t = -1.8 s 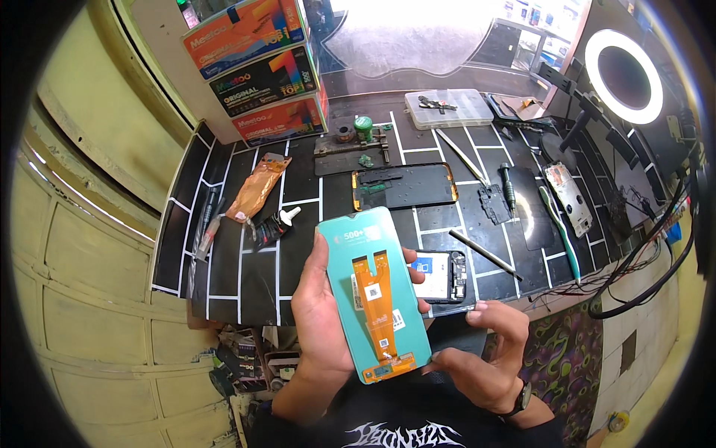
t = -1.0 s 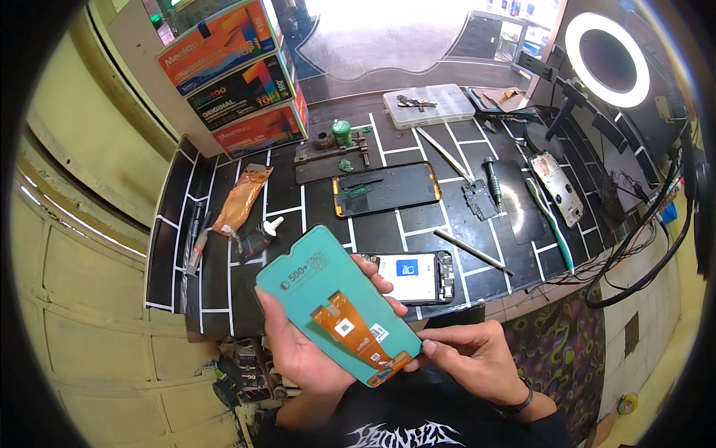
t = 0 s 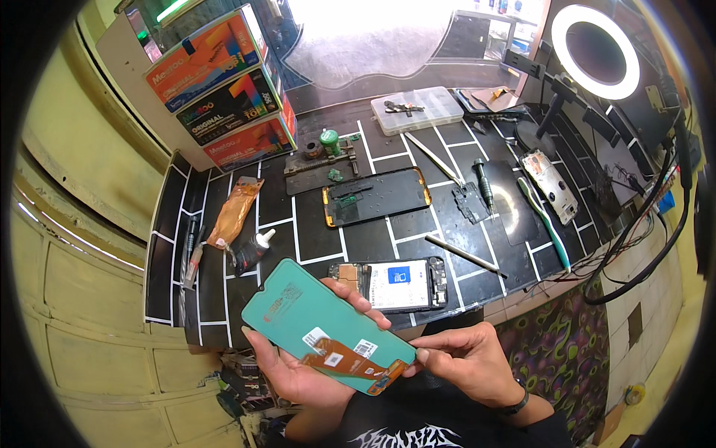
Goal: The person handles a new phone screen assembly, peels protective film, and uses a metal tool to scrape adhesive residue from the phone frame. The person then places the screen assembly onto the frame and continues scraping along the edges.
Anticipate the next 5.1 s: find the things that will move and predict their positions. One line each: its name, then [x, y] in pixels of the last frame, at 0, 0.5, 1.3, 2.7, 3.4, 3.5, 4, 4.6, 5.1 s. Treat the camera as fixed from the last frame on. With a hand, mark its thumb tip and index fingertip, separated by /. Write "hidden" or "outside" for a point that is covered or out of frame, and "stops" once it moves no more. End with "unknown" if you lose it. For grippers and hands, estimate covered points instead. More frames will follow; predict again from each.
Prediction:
teal-backed screen assembly with orange flex cable: [328, 327] [324, 330] [327, 333] [320, 335] [347, 313] [355, 313] [382, 304] [414, 298] [421, 283]
left hand: [235, 330]/[314, 273] [234, 336]/[313, 280] [238, 344]/[311, 283] [229, 342]/[296, 283] [264, 294]/[347, 258] [271, 293]/[358, 259] [355, 311]/[364, 282] [413, 388]/[386, 360] [390, 359]/[394, 357]
right hand: [419, 355]/[402, 344] [417, 353]/[402, 343] [417, 355]/[403, 343] [431, 344]/[438, 339] [429, 327]/[420, 318] [423, 330]/[413, 319] [430, 331]/[417, 316] [439, 320]/[430, 308] [436, 327]/[438, 308]

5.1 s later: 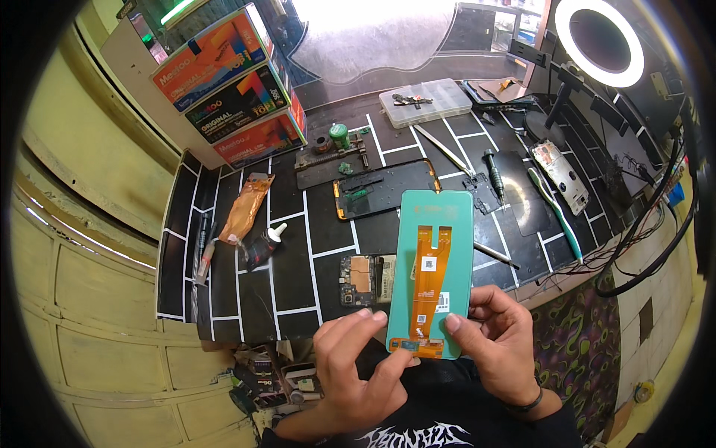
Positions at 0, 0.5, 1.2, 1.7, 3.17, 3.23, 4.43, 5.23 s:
teal-backed screen assembly with orange flex cable: [432, 274] [425, 284] [434, 276] [433, 277] [431, 288] [429, 289] [371, 302] [387, 305]
left hand: [402, 351]/[406, 349] [376, 365]/[380, 363] [411, 368]/[409, 354] [400, 370]/[405, 359] [390, 363]/[379, 337] [369, 347]/[351, 306] [333, 302]/[370, 263] [350, 301]/[388, 276]
right hand: [448, 318]/[449, 299] [446, 322]/[441, 305] [458, 309]/[448, 296] [455, 307]/[447, 296] [457, 311]/[444, 302] [455, 310]/[440, 303] [443, 357]/[431, 346] [422, 363]/[436, 348]

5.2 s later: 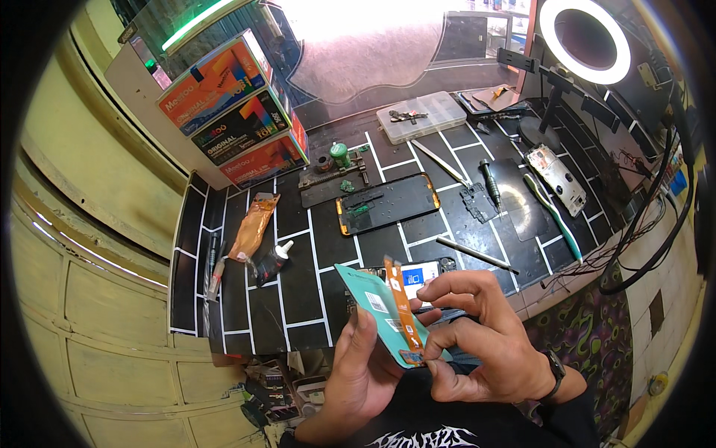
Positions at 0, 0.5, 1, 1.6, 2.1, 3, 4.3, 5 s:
teal-backed screen assembly with orange flex cable: [389, 314] [395, 316] [390, 318] [390, 311] [389, 313] [364, 314] [362, 317] [360, 319]
left hand: [354, 311]/[391, 287] [354, 310]/[399, 288] [356, 318]/[396, 285] [344, 303]/[391, 276] [333, 297]/[396, 280] [337, 319]/[365, 277] [329, 330]/[358, 279] [332, 331]/[351, 284]
right hand: [424, 366]/[435, 351] [424, 372]/[431, 360] [431, 387]/[437, 376] [462, 364]/[464, 360] [424, 376]/[427, 356] [438, 359]/[436, 360] [431, 370]/[426, 357] [430, 364]/[429, 360]

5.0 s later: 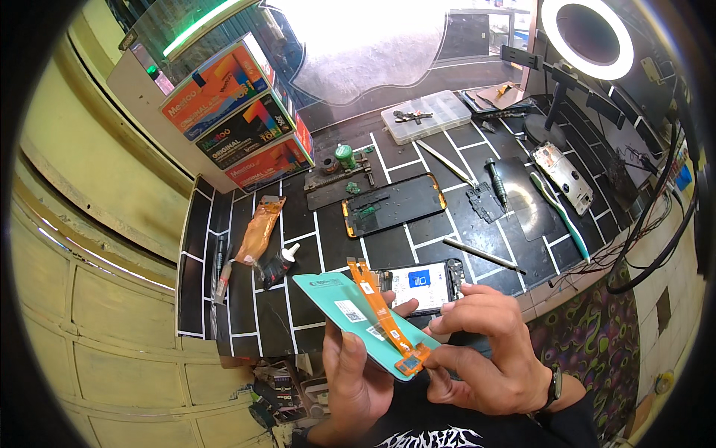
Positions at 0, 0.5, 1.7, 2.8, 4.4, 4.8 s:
teal-backed screen assembly with orange flex cable: [366, 323] [370, 323] [376, 323] [344, 330] [388, 336] [397, 334]
left hand: [337, 334]/[357, 287] [335, 332]/[363, 288] [330, 329]/[372, 284] [386, 384]/[330, 297] [391, 338]/[289, 324] [358, 376]/[328, 282]
right hand: [436, 366]/[434, 363] [431, 370]/[430, 362] [429, 371]/[436, 356] [423, 371]/[426, 363] [431, 364]/[438, 363] [443, 354]/[448, 339]

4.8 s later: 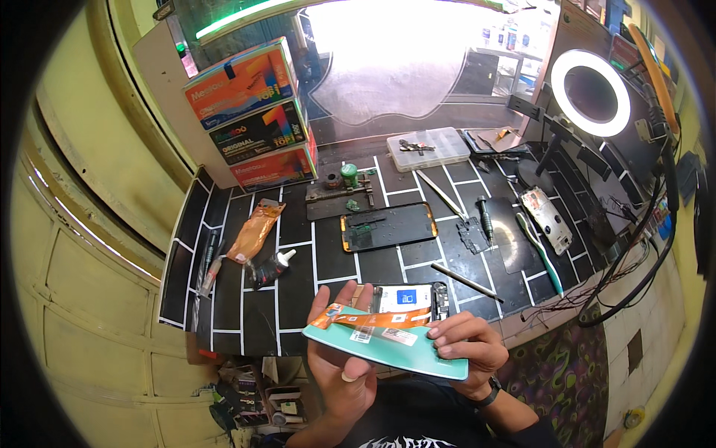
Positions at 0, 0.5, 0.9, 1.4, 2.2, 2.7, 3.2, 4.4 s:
teal-backed screen assembly with orange flex cable: [388, 343] [388, 343] [388, 348] [391, 344] [517, 245] [516, 245] [516, 245] [508, 246]
black phone frame with battery: [397, 300] [397, 300] [397, 300] [397, 300] [397, 300] [395, 306] [396, 307] [378, 285]
left hand: [356, 375]/[323, 288] [372, 391]/[306, 298] [428, 391]/[287, 326] [438, 398]/[365, 387] [340, 326]/[296, 295] [381, 335]/[371, 301] [373, 337]/[376, 302] [372, 311]/[361, 268]
right hand: [427, 365]/[434, 351] [429, 355]/[439, 344] [431, 331]/[438, 324] [444, 332]/[425, 320] [526, 240]/[525, 230] [526, 242]/[530, 228] [528, 242]/[532, 230] [381, 290]/[384, 261]

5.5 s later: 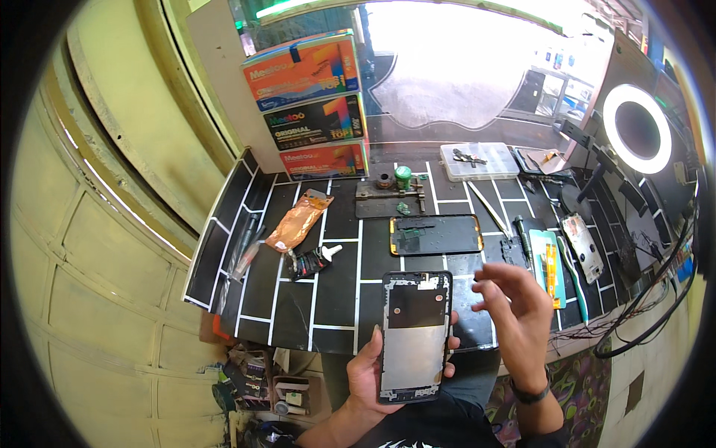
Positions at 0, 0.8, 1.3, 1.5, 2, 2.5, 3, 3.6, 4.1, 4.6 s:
black phone frame with battery: [415, 336] [420, 344] [415, 351] [416, 351] [416, 354] [412, 351] [404, 354] [392, 373] stops
metal scraping knife: [509, 299] [509, 299] [509, 299] [509, 299] [509, 299] [504, 289] [500, 282] [477, 323] [450, 282] [446, 287]
left hand: [366, 325]/[427, 299] [382, 343]/[427, 314] [381, 354]/[420, 322] [382, 352]/[420, 322] [380, 354]/[419, 325] [373, 349]/[413, 317] [371, 345]/[404, 323] [355, 361]/[394, 352] [360, 364]/[395, 355] [364, 365]/[394, 354]
right hand: [480, 289]/[479, 271] [448, 284]/[448, 257] [442, 295]/[442, 261] [442, 296]/[442, 263] [444, 299]/[442, 266] [463, 284]/[461, 260] [512, 303]/[512, 289] [454, 325]/[454, 315] [429, 308]/[428, 298] [424, 310]/[424, 301]

